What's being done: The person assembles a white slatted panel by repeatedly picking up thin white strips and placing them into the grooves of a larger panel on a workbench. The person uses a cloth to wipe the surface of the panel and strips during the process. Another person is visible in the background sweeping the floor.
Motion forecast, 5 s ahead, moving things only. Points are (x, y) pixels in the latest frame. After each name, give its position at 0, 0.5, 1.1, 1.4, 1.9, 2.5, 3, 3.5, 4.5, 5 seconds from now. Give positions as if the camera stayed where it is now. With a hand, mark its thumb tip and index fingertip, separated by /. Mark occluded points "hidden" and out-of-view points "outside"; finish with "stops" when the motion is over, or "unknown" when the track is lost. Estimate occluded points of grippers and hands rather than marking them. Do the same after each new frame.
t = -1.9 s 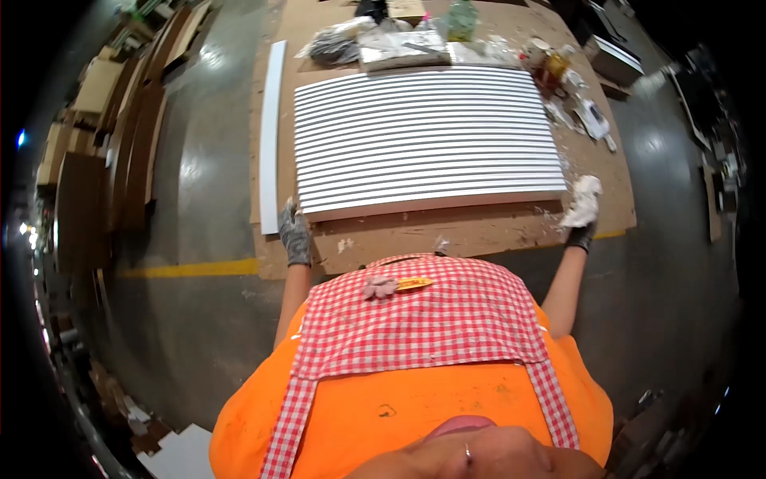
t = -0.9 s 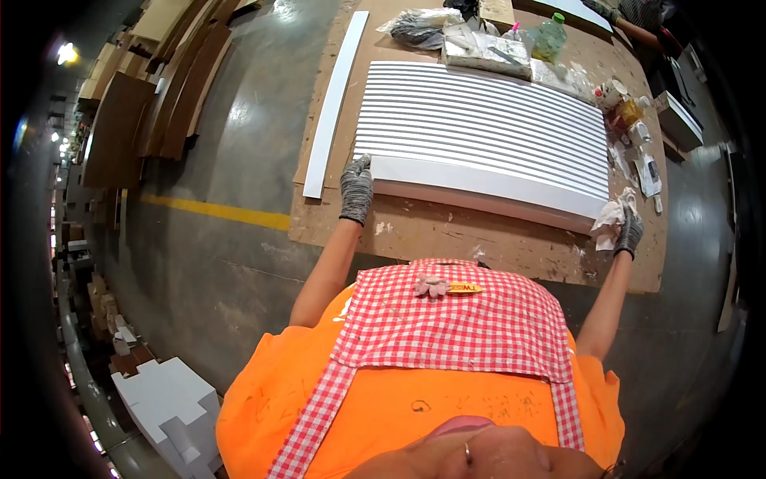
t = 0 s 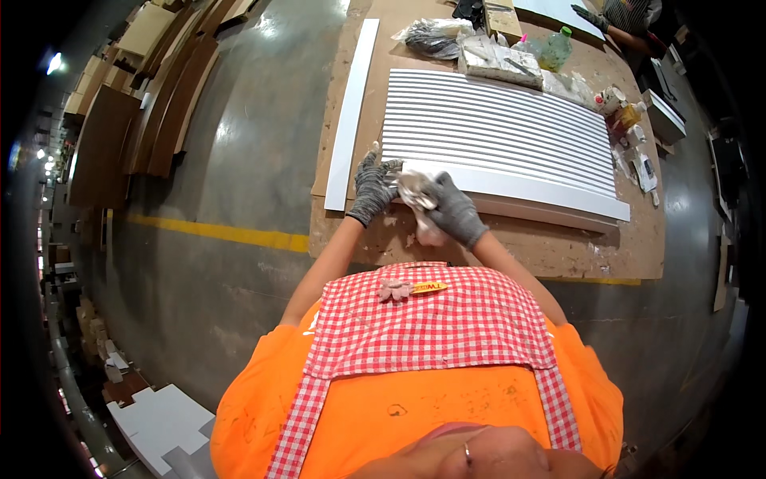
long white strip: (517, 187) (518, 187) (513, 192) (510, 193) (503, 187) (498, 180) (521, 177) (522, 180) (525, 184) (531, 192)
stained white cloth: (420, 201) (597, 227) (626, 220) (635, 223) stops
small metal blade: (517, 66) (517, 66) (519, 67) (519, 67) (520, 68) (497, 111) (456, 175) (420, 170) (438, 160) (440, 161)
left hand: (400, 166)/(393, 158) (393, 190)/(380, 159) (389, 179)/(383, 170) (390, 182)/(382, 172) (396, 183)/(384, 170) (396, 186)/(386, 175) (399, 182)/(389, 172) (401, 180)/(393, 171) (397, 184)/(390, 178) (489, 210)/(487, 195)
right hand: (421, 209)/(423, 189) (596, 224)/(602, 212) (630, 207)/(633, 207) (623, 155)/(623, 150) (513, 66)/(518, 70) (504, 111)/(494, 105) (460, 172)/(454, 168) (425, 164)/(419, 163) (441, 160)/(440, 165) (446, 171)/(439, 162)

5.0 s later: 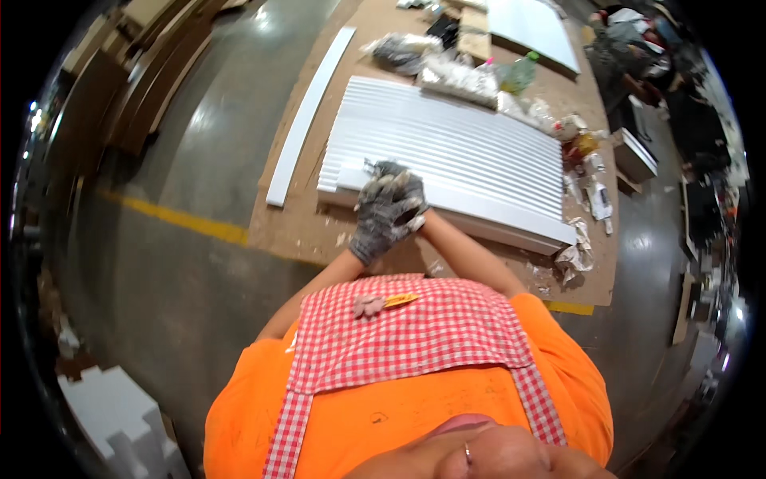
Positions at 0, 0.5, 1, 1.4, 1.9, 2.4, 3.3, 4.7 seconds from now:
small metal blade: (372, 165) (371, 164) (439, 184) (366, 166) (345, 176) hidden hidden (418, 180)
left hand: (417, 217)/(416, 202) (410, 216)/(412, 205) (336, 196)/(331, 185) (312, 195)/(309, 182) (328, 179)/(326, 165) (342, 170)/(335, 154) (337, 172)/(326, 168) (346, 178)/(344, 163)
right hand: (382, 177)/(377, 168) (385, 188)/(373, 176) (443, 191)/(445, 189) (371, 174)/(370, 172) (348, 185)/(348, 181) (567, 235)/(567, 238) (575, 230)/(578, 232) (427, 182)/(428, 180)

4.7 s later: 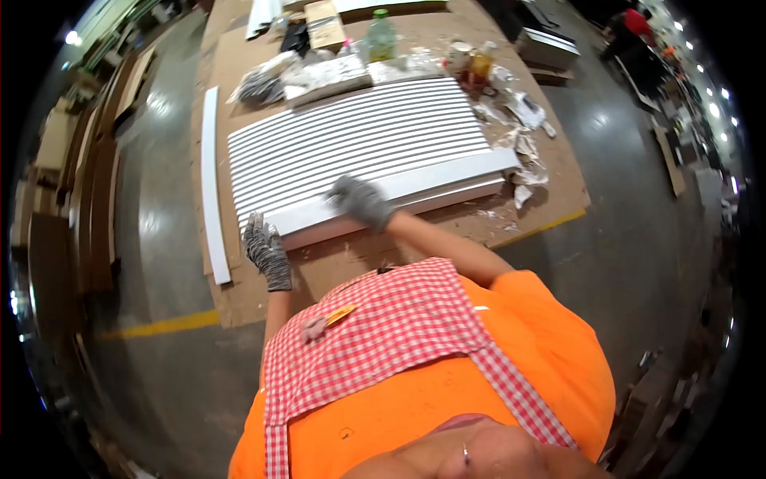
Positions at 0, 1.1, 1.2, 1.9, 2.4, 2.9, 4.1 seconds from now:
small metal blade: (332, 195) hidden hidden (505, 166) (487, 171) (483, 170) (458, 174)
left hand: (270, 227)/(263, 215) (257, 221)/(244, 210) (260, 221)/(248, 208) (259, 225)/(252, 215) stops
right hand: (340, 193)/(341, 190) (519, 159)/(520, 162) (530, 159)/(531, 163) (502, 174)/(503, 180) (495, 179)/(499, 179) (495, 177)/(498, 174) (470, 179)/(473, 178)

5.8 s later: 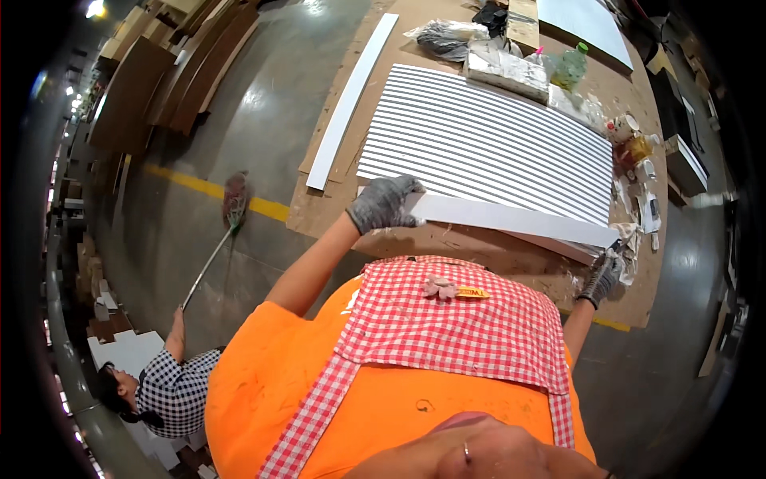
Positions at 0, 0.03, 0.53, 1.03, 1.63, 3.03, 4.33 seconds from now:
long white strip: (509, 218) (508, 219) (518, 185) (527, 201) stops
small metal blade: (616, 245) (616, 244) (596, 219) (567, 214) (552, 220) (564, 214) (581, 205)
left hand: (421, 222)/(418, 190) (417, 228)/(413, 196) (426, 239)/(423, 204) (430, 251)/(438, 211) (429, 246)/(453, 207) (422, 250)/(448, 211) (421, 248)/(448, 208)
right hand: (610, 250)/(606, 252) (610, 250)/(606, 252) (596, 231)/(598, 231) (567, 220)/(569, 215) (541, 228)/(551, 220) (562, 221)/(567, 218) (576, 211)/(579, 213)

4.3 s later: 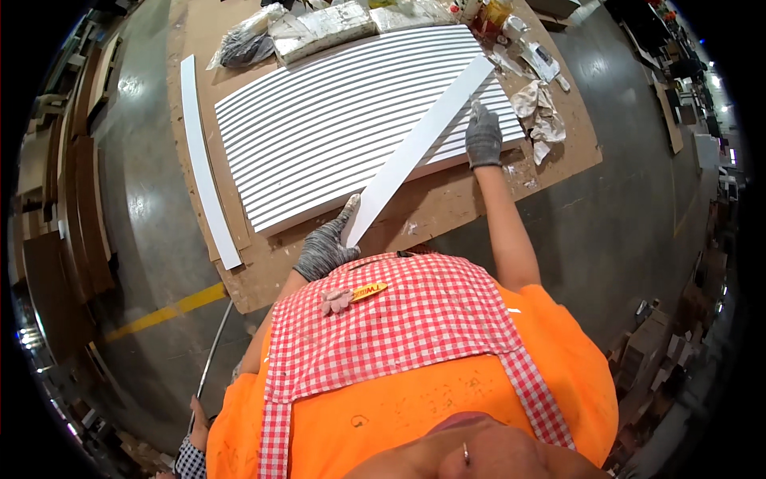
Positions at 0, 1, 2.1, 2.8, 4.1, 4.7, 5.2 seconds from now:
long white strip: (419, 141) (419, 143) (400, 170) (378, 154) (323, 205) (373, 161) (386, 148)
small metal blade: (474, 102) (490, 80) (452, 91) (278, 238) (239, 275) (264, 241) (468, 71)
left hand: (356, 247)/(353, 196) (359, 248)/(354, 196) (313, 267)/(313, 260) (278, 251)/(284, 233) (297, 233)/(317, 237) (279, 235)/(301, 230) (280, 230)/(290, 230)
right hand: (473, 110)/(476, 109) (490, 84)/(490, 85) (470, 95)/(472, 93) (304, 225)/(302, 220) (265, 225)/(265, 218) (290, 221)/(291, 215) (479, 78)/(482, 84)

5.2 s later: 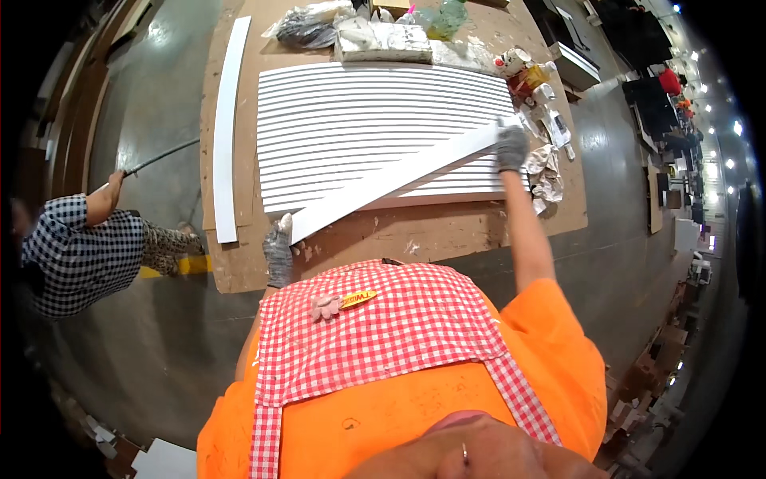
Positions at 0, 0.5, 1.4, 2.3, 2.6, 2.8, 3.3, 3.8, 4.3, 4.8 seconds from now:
long white strip: (409, 169) (406, 177) (410, 170) (390, 177) (405, 176) (407, 173) (413, 160) (420, 167) (395, 174) (399, 171)
stained white cloth: (543, 175) (543, 175) (548, 168) (499, 124) (516, 128) (480, 137) (293, 218) (334, 210) (506, 121) (426, 161)
small metal blade: (500, 122) (474, 94) (415, 42) (415, 42) (415, 42) (415, 42) (415, 42) hidden hidden hidden
left hand: (287, 218)/(294, 221) (279, 226)/(293, 234) (277, 223)/(293, 232) (275, 225)/(293, 235) (286, 214)/(304, 226) (281, 217)/(301, 228) (297, 222)/(297, 223) (296, 203)/(302, 202) (284, 214)/(293, 218) (277, 216)/(294, 228)
right hand: (503, 131)/(504, 136) (515, 87)/(515, 92) (538, 149)/(567, 158) (500, 121)/(504, 114) (519, 114)/(519, 113) (481, 122)/(486, 113) (307, 243)/(298, 220) (345, 208)/(337, 194) (505, 105)/(508, 108) (422, 158)/(418, 141)

